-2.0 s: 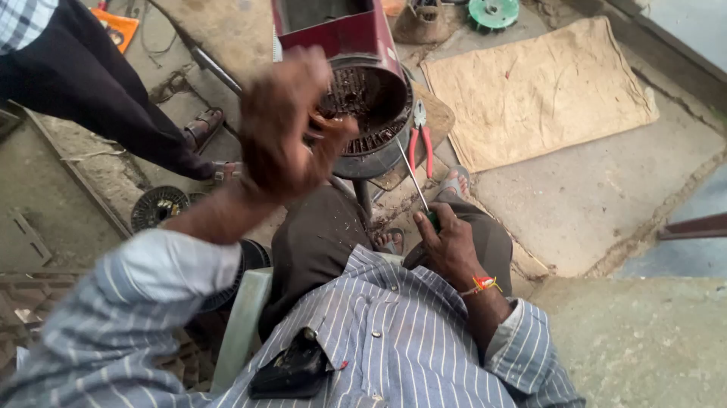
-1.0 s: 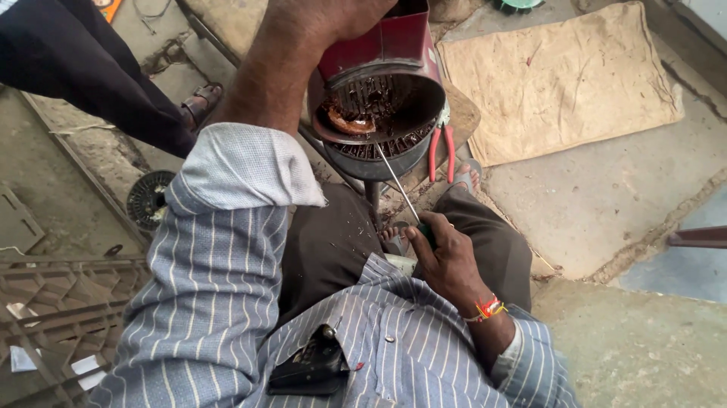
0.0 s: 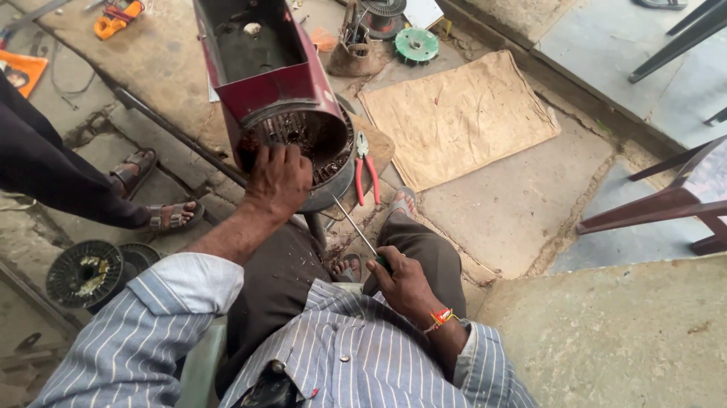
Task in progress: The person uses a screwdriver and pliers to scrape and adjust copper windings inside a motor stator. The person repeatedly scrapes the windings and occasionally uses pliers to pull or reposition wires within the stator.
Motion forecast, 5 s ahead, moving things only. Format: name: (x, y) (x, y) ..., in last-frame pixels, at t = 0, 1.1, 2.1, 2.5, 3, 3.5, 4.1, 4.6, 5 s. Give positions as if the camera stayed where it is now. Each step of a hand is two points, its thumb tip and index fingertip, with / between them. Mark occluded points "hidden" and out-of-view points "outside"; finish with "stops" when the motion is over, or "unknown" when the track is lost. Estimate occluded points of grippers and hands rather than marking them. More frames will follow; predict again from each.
green-handled screwdriver: (368, 245) (373, 239) (377, 238) (376, 237) (376, 235) (377, 232) (378, 228) (377, 230) (364, 236)
maroon motor stator housing: (275, 93) (279, 76) (283, 80) (286, 80) (289, 78) (291, 80) (306, 82) (309, 82) (303, 114)
left hand: (300, 167)/(294, 167) (264, 180)/(270, 167) (265, 160)/(273, 145) (268, 159)/(272, 151) (254, 148)/(262, 141) (317, 150)/(310, 149) (271, 182)/(274, 167) (276, 169)/(275, 168) (351, 260)/(362, 224)
right hand: (371, 264)/(379, 253) (375, 256)/(381, 247) (377, 256)/(383, 250) (377, 257)/(383, 251) (379, 254)/(383, 249) (379, 252)/(385, 247) (381, 249)/(387, 246) (381, 253)/(386, 244) (372, 260)/(374, 248)

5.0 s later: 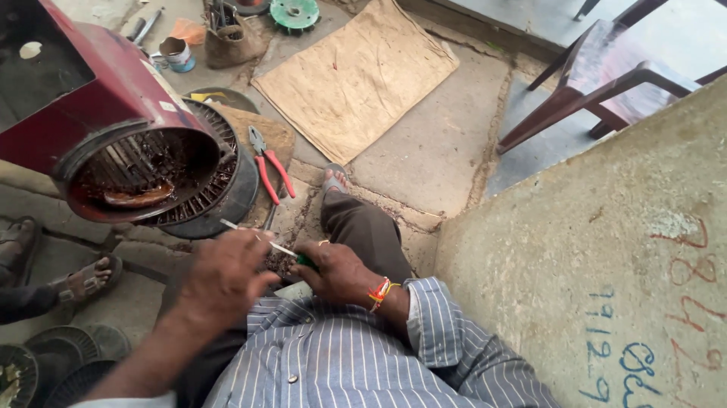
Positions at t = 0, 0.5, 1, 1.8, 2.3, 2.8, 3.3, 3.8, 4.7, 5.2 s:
green-handled screwdriver: (279, 248) (231, 289) (112, 331) (24, 226) (55, 176) (64, 163) (77, 163) (82, 270) (62, 256) (58, 256)
red-handled pliers: (267, 161) (267, 161) (294, 161) (317, 206) (288, 190) (167, 178) (109, 146) (282, 186) outside outside
left hand: (272, 279)/(269, 238) (254, 286)/(242, 266) (148, 317)/(154, 295) (61, 203)/(77, 217) (99, 184)/(74, 199) (105, 177)/(116, 166) (106, 177)/(118, 171) (102, 234)/(95, 235) (77, 216)/(96, 200) (73, 217)/(94, 200)
right hand: (295, 271)/(295, 257) (286, 221)/(300, 191) (310, 194)/(315, 182) (342, 249)/(330, 241) (298, 237)/(296, 221) (183, 194)/(123, 155) (59, 162)/outside (303, 231)/(300, 189) (69, 358)/outside (20, 377)/outside

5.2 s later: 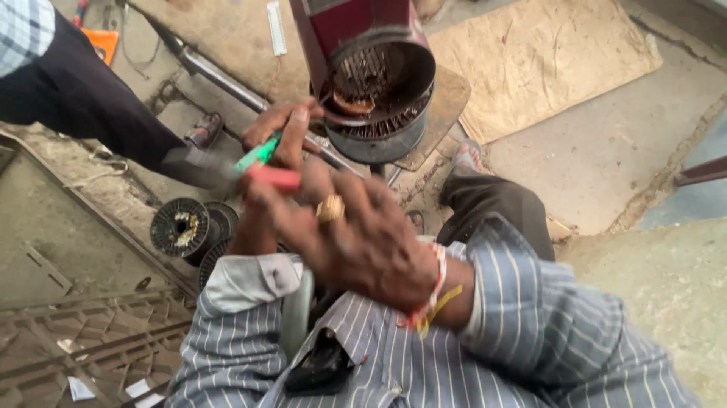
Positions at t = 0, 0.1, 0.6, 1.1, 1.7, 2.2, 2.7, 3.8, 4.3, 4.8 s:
green-handled screwdriver: (278, 137) (271, 136) (273, 139) (275, 140) (277, 134) (265, 142) (257, 148) (259, 150) (255, 152) (254, 153)
red-handled pliers: (250, 175) (194, 273) (371, 182) (441, 106) (437, 98) (428, 108) (435, 118) (462, 178) (453, 181) (454, 180)
left hand: (300, 106)/(311, 98) (291, 104)/(305, 95) (293, 102)/(309, 97) (291, 103)/(308, 95) (293, 98)/(305, 90) (278, 104)/(293, 94) (270, 110)/(286, 100) (268, 112)/(287, 103) stops
right hand: (278, 212)/(245, 185) (227, 285)/(193, 266) (387, 213)/(375, 183) (428, 136)/(450, 109) (409, 141)/(427, 126) (416, 138)/(436, 118) (437, 148)/(446, 136) (463, 210)/(454, 202) (455, 212)/(449, 208) (456, 211)/(451, 207)

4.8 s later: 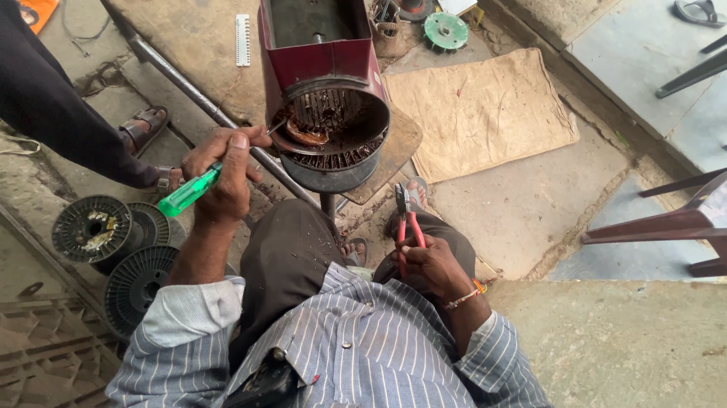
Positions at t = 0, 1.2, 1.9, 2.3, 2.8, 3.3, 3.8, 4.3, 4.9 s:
green-handled screwdriver: (217, 170) (218, 170) (218, 169) (216, 169) (219, 164) (218, 163) (227, 166) (213, 189) (237, 191)
left hand: (235, 134)/(257, 129) (236, 135)/(257, 127) (236, 133)/(257, 125) (237, 134)/(258, 127) (223, 129)/(260, 124) (223, 128)/(259, 121) (234, 131)/(267, 130) (228, 151)/(257, 150) (259, 162)/(271, 162)

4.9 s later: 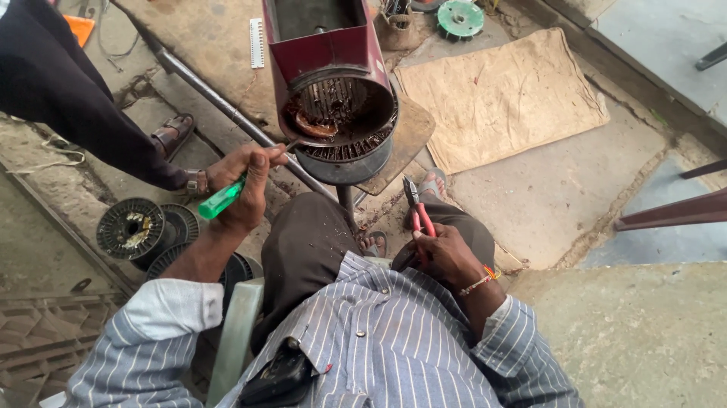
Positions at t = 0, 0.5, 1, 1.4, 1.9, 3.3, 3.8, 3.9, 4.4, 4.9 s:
green-handled screwdriver: (245, 181) (232, 117) outside outside outside stops
maroon motor stator housing: (327, 63) (327, 63) (329, 51) (322, 52) (320, 51) (320, 48) (318, 50) (318, 48) stops
left hand: (264, 152)/(278, 152) (264, 82)/(262, 81) outside outside outside/(296, 2) outside outside outside stops

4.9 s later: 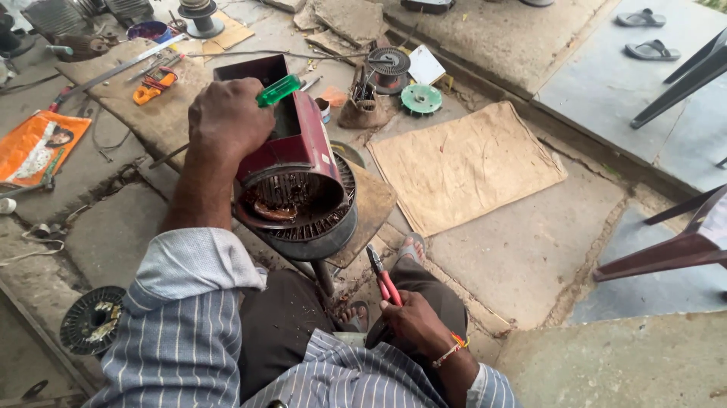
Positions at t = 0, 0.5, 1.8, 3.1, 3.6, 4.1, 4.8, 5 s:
red-handled pliers: (382, 275) (387, 278) (395, 267) stops
left hand: (276, 105)/(260, 111) (265, 104)/(259, 106) (268, 98)/(253, 107) (266, 99)/(251, 106) (264, 100)/(248, 101) (263, 98)/(246, 95) stops
right hand: (381, 304)/(384, 311) (385, 291)/(378, 296) (395, 288)/(386, 281) stops

